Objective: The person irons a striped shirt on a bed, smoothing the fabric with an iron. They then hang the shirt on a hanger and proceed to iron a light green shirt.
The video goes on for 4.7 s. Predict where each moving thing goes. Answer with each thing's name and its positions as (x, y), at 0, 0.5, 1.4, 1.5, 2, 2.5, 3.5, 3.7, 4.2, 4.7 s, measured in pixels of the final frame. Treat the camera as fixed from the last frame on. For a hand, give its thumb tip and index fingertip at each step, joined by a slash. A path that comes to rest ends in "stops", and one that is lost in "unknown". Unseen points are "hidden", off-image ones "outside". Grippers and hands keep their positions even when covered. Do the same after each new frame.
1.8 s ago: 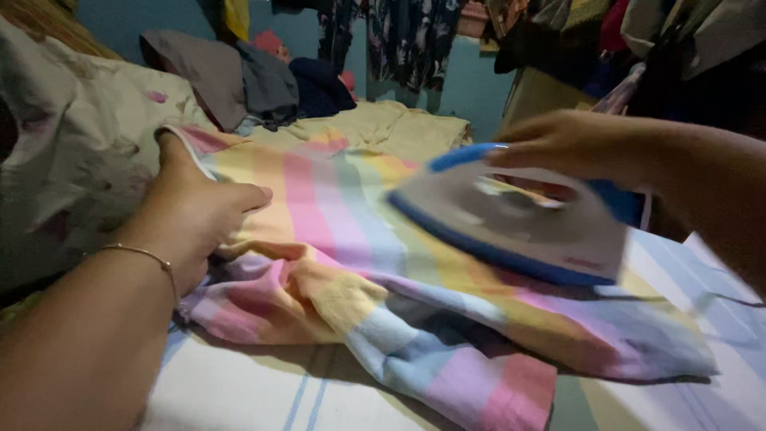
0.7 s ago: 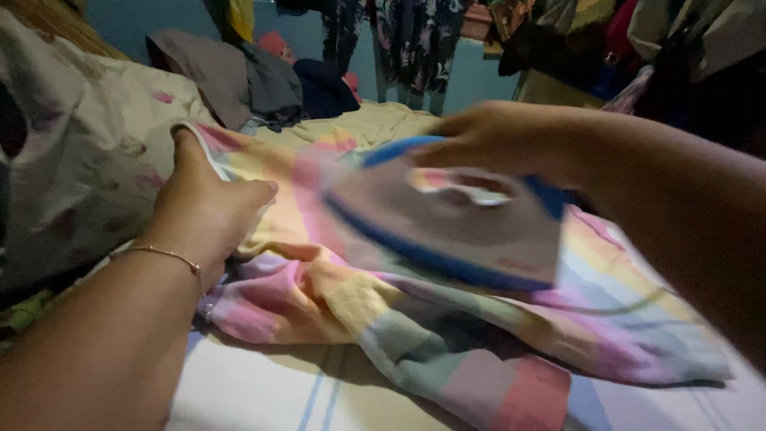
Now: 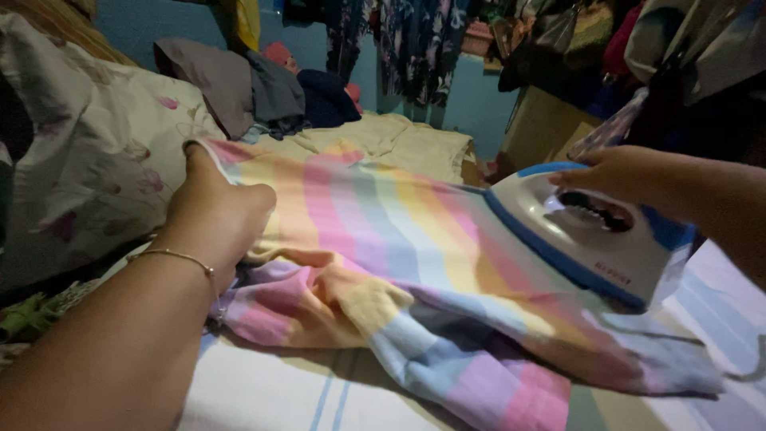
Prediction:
blue and white iron: (589, 235) (445, 235) (451, 229) (441, 216) (498, 233) (544, 234) (573, 234) (519, 234) (457, 213) (577, 231)
pastel rainbow striped shirt: (401, 257) (380, 290) (393, 291) (385, 272) (392, 269) (400, 263) (403, 260) (398, 265) (396, 263) (401, 257)
right hand: (551, 181)/(568, 179) (404, 187)/(432, 188) (425, 187)/(438, 179) (404, 177)/(430, 171) (459, 192)/(482, 181) (501, 188)/(518, 197) (533, 182)/(556, 198) (481, 185)/(495, 196) (418, 167)/(450, 173) (539, 184)/(560, 197)

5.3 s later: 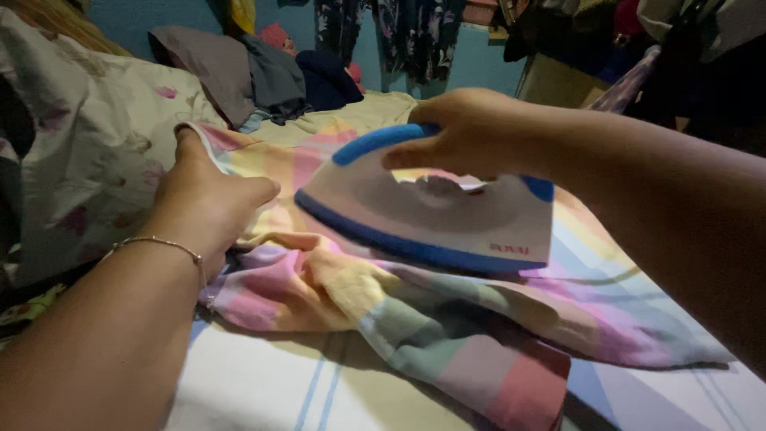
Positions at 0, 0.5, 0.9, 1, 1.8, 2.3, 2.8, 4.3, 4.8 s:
blue and white iron: (433, 207) (548, 197) (565, 206) (536, 211) (467, 217) (591, 209) (437, 214) (549, 205) (518, 213)
pastel rainbow striped shirt: (389, 275) (403, 239) (401, 239) (403, 241) (387, 265) (403, 238) (389, 276) (402, 242) (399, 243)
right hand: (383, 167)/(421, 158) (507, 156)/(543, 159) (519, 158)/(539, 172) (490, 161)/(512, 175) (418, 162)/(448, 171) (546, 156)/(568, 170) (384, 166)/(425, 163) (503, 151)/(539, 162) (468, 155)/(497, 168)

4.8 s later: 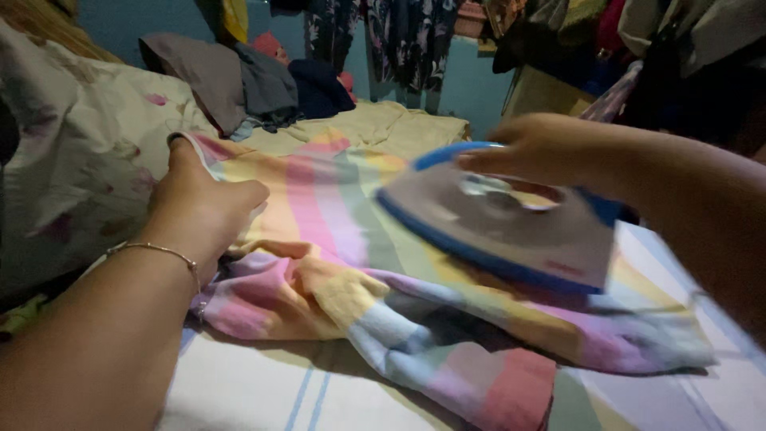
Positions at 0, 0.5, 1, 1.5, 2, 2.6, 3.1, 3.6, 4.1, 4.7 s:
blue and white iron: (505, 221) (488, 216) (549, 220) (459, 210) (544, 224) (548, 218) (482, 226) (572, 241) (599, 123) (592, 141)
pastel rainbow striped shirt: (389, 251) (388, 257) (390, 257) (386, 262) (391, 256) (393, 256) (382, 272) (384, 263) (422, 165) (341, 162)
left hand: (254, 200)/(177, 141) (246, 210)/(172, 146) (246, 210)/(165, 141) (245, 209)/(170, 141) (249, 206)/(167, 143) (252, 212)/(169, 145) (254, 212)/(167, 144) (259, 209)/(188, 139) (313, 26)/(254, 5) (469, 179)/(417, 101)
right hand: (456, 165)/(485, 177) (442, 164)/(481, 177) (501, 167)/(519, 183) (422, 168)/(457, 167) (496, 176)/(524, 186) (502, 173)/(535, 167) (438, 182)/(465, 186) (523, 198)/(552, 175) (619, 100)/(613, 111) (594, 181)/(586, 179)

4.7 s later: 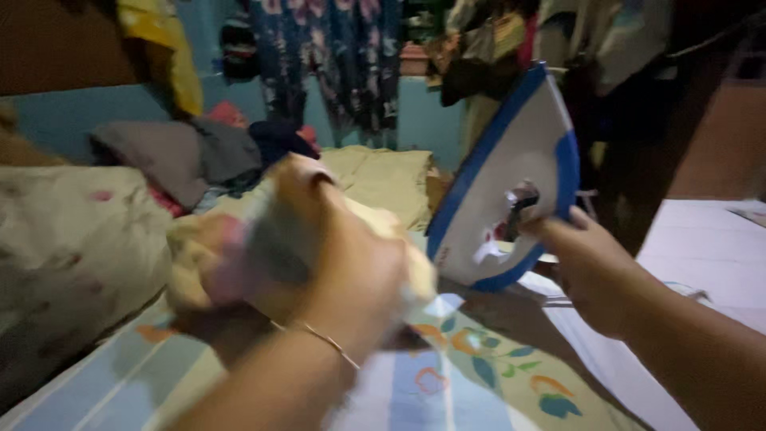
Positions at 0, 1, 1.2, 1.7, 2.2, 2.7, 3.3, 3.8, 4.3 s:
pastel rainbow striped shirt: (263, 245) (354, 274) (357, 277) (364, 291) (458, 297) (516, 308) (541, 298) (509, 288) (441, 264)
black plastic hanger: hidden hidden hidden hidden hidden outside outside outside (712, 180)
left hand: (399, 239)/(336, 170) (552, 285)/(586, 240) (583, 306)/(621, 255) (632, 319)/(639, 270) (743, 338)/(739, 311) outside/(757, 323) outside outside/(765, 327) (758, 209)/(740, 231)
right hand: (525, 220)/(522, 215) (583, 251)/(574, 241) (602, 254)/(586, 243) (625, 254)/(621, 252) outside outside outside outside outside

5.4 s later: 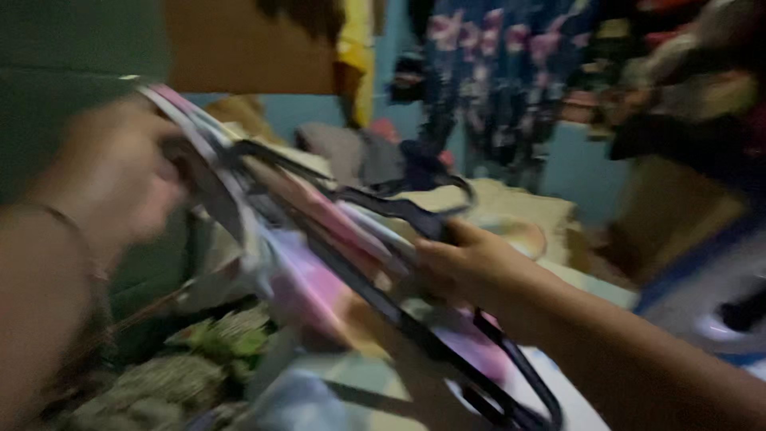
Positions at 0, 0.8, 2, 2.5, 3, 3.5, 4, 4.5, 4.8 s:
pastel rainbow striped shirt: (323, 269) outside (151, 317) (158, 336) (146, 332) (121, 338) (42, 309) (70, 304) (182, 264)
black plastic hanger: (395, 257) (289, 143) (216, 175) (130, 143) (177, 100) (90, 106) outside (33, 9) (211, 40)
left hand: (185, 120)/(207, 120) (64, 153)/(65, 127) outside outside outside outside outside outside (71, 161)/(17, 150)
right hand: (411, 245)/(415, 255) (319, 149)/(304, 145) (260, 212)/(253, 219) (183, 148)/(164, 119) (217, 126)/(204, 102) (256, 172)/(259, 166) (237, 136)/(225, 97) (251, 181)/(241, 168) (316, 154)/(310, 151)

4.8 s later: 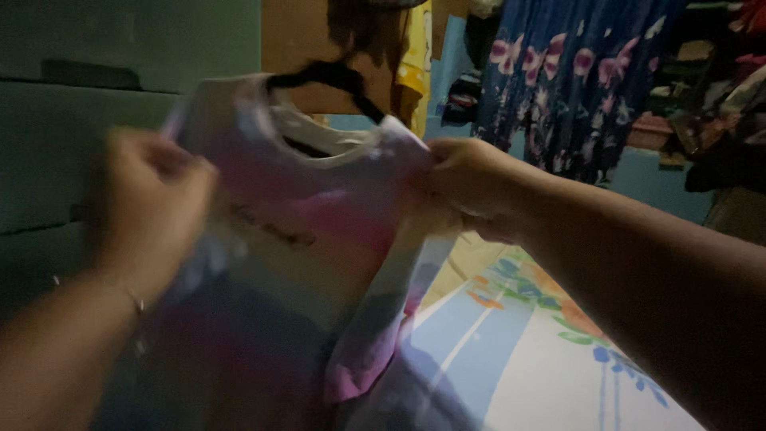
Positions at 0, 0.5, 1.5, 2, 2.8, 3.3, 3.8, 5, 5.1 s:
blue and white iron: hidden hidden outside outside outside outside (750, 269) outside outside
pastel rainbow striped shirt: (281, 263) (461, 214) outside outside outside outside outside outside outside
black plastic hanger: (329, 78) (506, 99) outside outside outside outside outside hidden hidden
left hand: (209, 170)/(171, 159) (390, 278)/(388, 267) (763, 198)/(734, 181) outside outside outside outside outside outside
right hand: (405, 178)/(397, 174) (531, 151)/(523, 151) outside outside outside outside outside outside outside

